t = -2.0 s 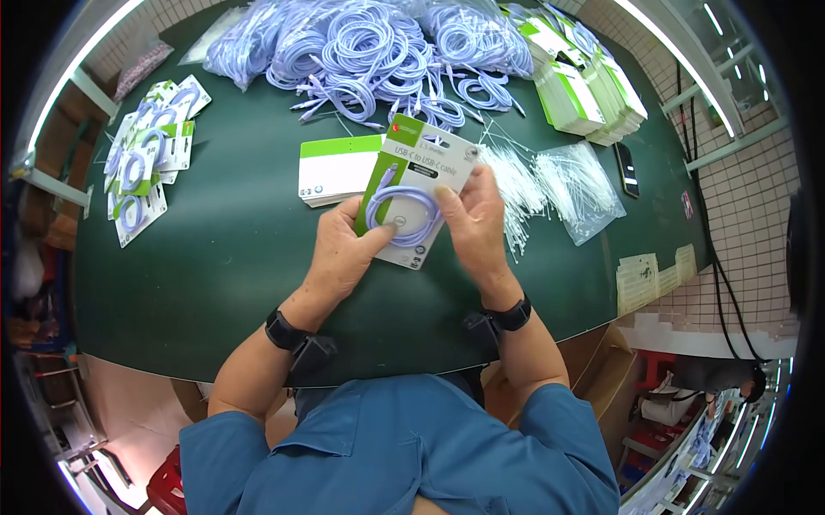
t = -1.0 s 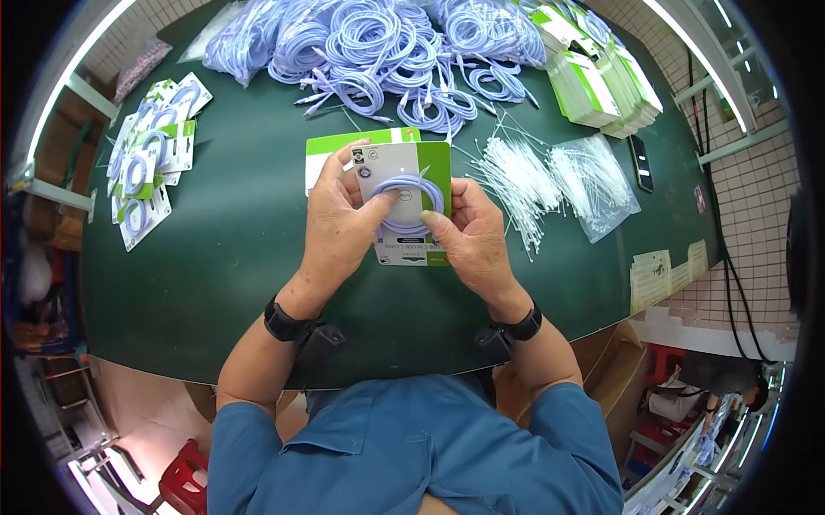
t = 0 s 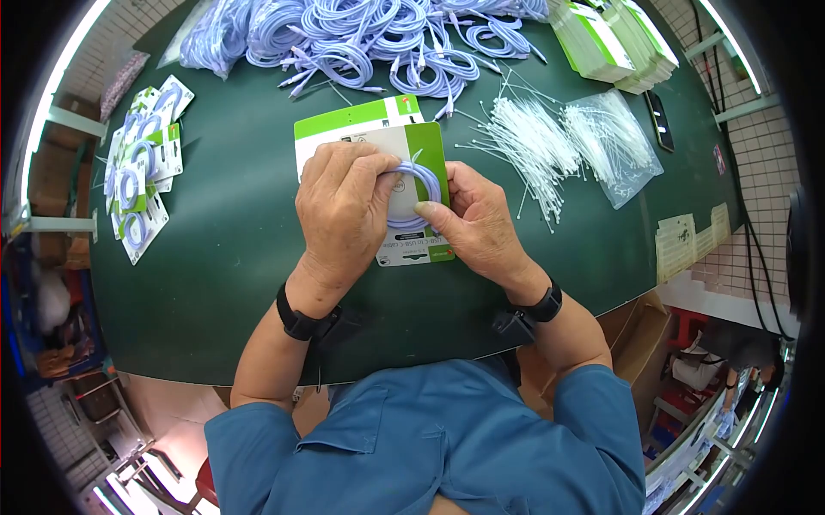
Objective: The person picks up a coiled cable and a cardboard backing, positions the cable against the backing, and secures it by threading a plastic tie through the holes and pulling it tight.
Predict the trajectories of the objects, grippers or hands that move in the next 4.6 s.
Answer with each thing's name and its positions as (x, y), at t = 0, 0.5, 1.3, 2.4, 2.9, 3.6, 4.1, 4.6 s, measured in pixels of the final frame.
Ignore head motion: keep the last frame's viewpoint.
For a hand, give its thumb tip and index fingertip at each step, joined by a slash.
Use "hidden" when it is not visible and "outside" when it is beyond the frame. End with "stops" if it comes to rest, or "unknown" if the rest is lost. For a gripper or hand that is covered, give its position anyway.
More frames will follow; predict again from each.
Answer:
green and white cardboard backing: (404, 196) (410, 187) (394, 180) (408, 181) (394, 197) (364, 151) (371, 159) (372, 161)
white plastic zip tie: hidden hidden hidden hidden (486, 142) (475, 172) (466, 235) (456, 233)
left hand: (393, 176)/(393, 160) (387, 155)/(358, 125) (373, 173)/(379, 157) (384, 181)/(403, 173) (394, 216)/(386, 171) (384, 185)/(373, 178) (385, 196)/(378, 186) (385, 198)/(380, 188)
right hand: (417, 209)/(415, 182) (422, 202)/(422, 174) (479, 167)/(477, 146) (504, 146)/(507, 140) (491, 146)/(491, 140) (475, 183)/(476, 177) (445, 237)/(455, 227) (439, 241)/(449, 225)

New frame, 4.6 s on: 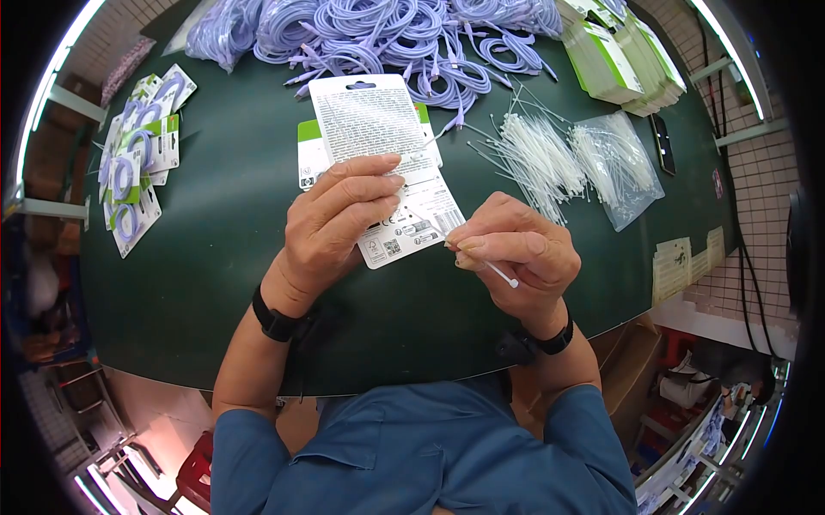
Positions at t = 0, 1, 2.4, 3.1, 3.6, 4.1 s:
green and white cardboard backing: (383, 171) (469, 282) (422, 219) (415, 217) (424, 229) (431, 242)
white plastic zip tie: (469, 254) (488, 256) (442, 244) (431, 253) (433, 259) (460, 196)
left hand: (393, 210)/(390, 200) (460, 281)/(464, 270) (412, 201)/(404, 166) (404, 198)/(398, 161) (414, 205)/(411, 172) (429, 215)/(430, 183)
right hand: (450, 261)/(464, 246) (490, 264)/(480, 244) (429, 246)/(447, 246) (419, 289)/(444, 281) (419, 260)/(439, 261) (456, 199)/(459, 188)

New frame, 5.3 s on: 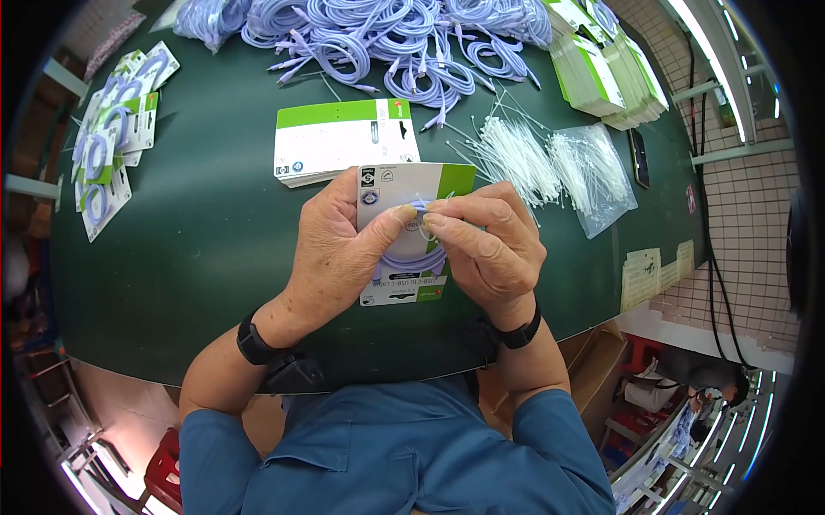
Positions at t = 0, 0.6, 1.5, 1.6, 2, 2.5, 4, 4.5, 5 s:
green and white cardboard backing: (409, 237) (409, 238) (430, 254) (436, 259) (442, 261) (431, 265) (395, 215) (432, 214) (429, 219)
coiled lavender cable: (410, 238) (412, 251) (438, 262) (443, 268) (448, 270) (433, 271) (402, 211) (431, 206) (423, 211)
white plastic zip tie: (424, 221) (425, 223) (430, 242) (435, 251) (442, 255) (423, 244) (394, 175) (427, 167) (423, 176)
left hand: (408, 209)/(408, 179) (415, 220)/(410, 188) (432, 242)/(428, 204) (434, 252)/(428, 211) (439, 257)/(431, 213) (431, 258)/(420, 215) (388, 178)/(368, 134) (429, 255)/(442, 230) (430, 253)/(430, 239)
right hand: (432, 225)/(430, 216) (436, 216)/(430, 209) (469, 178)/(456, 176) (451, 200)/(433, 203) (458, 219)/(444, 223) (434, 190)/(444, 194) (421, 194)/(412, 184) (457, 185)/(456, 199) (442, 189)/(438, 186)

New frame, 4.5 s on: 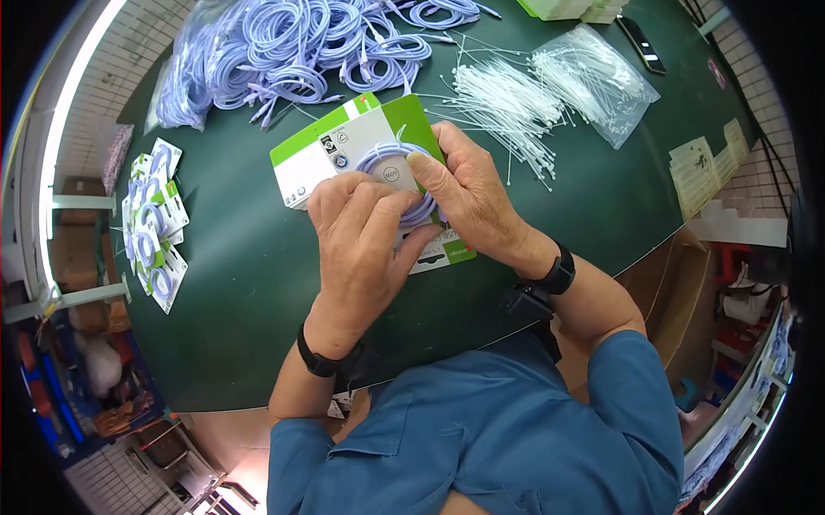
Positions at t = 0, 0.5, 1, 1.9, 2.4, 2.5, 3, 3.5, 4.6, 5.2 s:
green and white cardboard backing: (402, 189) (407, 194) (403, 176) (399, 188) (387, 186) (386, 182) (389, 176) (388, 172) (389, 196) (386, 186)
coiled lavender cable: (397, 183) (399, 189) (399, 168) (395, 174) (390, 179) (388, 177) (392, 169) (387, 162) (382, 184) (385, 172)
white plastic zip tie: (378, 151) (384, 158) (388, 135) (383, 145) (374, 146) (372, 144) (373, 135) (372, 127) (364, 161) (369, 141)
left hand: (422, 227)/(414, 201) (426, 225)/(413, 212) (418, 210)/(415, 195) (423, 211)/(413, 201) (365, 180)/(312, 143) (361, 179)/(306, 144) (358, 175)/(305, 136) (392, 210)/(390, 185) (376, 230)/(376, 220) (396, 218)/(390, 195)
right hand: (405, 155)/(424, 166) (401, 163)/(409, 160) (408, 136)/(413, 140) (396, 157)/(401, 139) (394, 163)/(402, 108) (400, 161)/(409, 101) (404, 145)/(414, 88) (405, 145)/(394, 141) (394, 173)/(388, 171) (402, 156)/(392, 148)

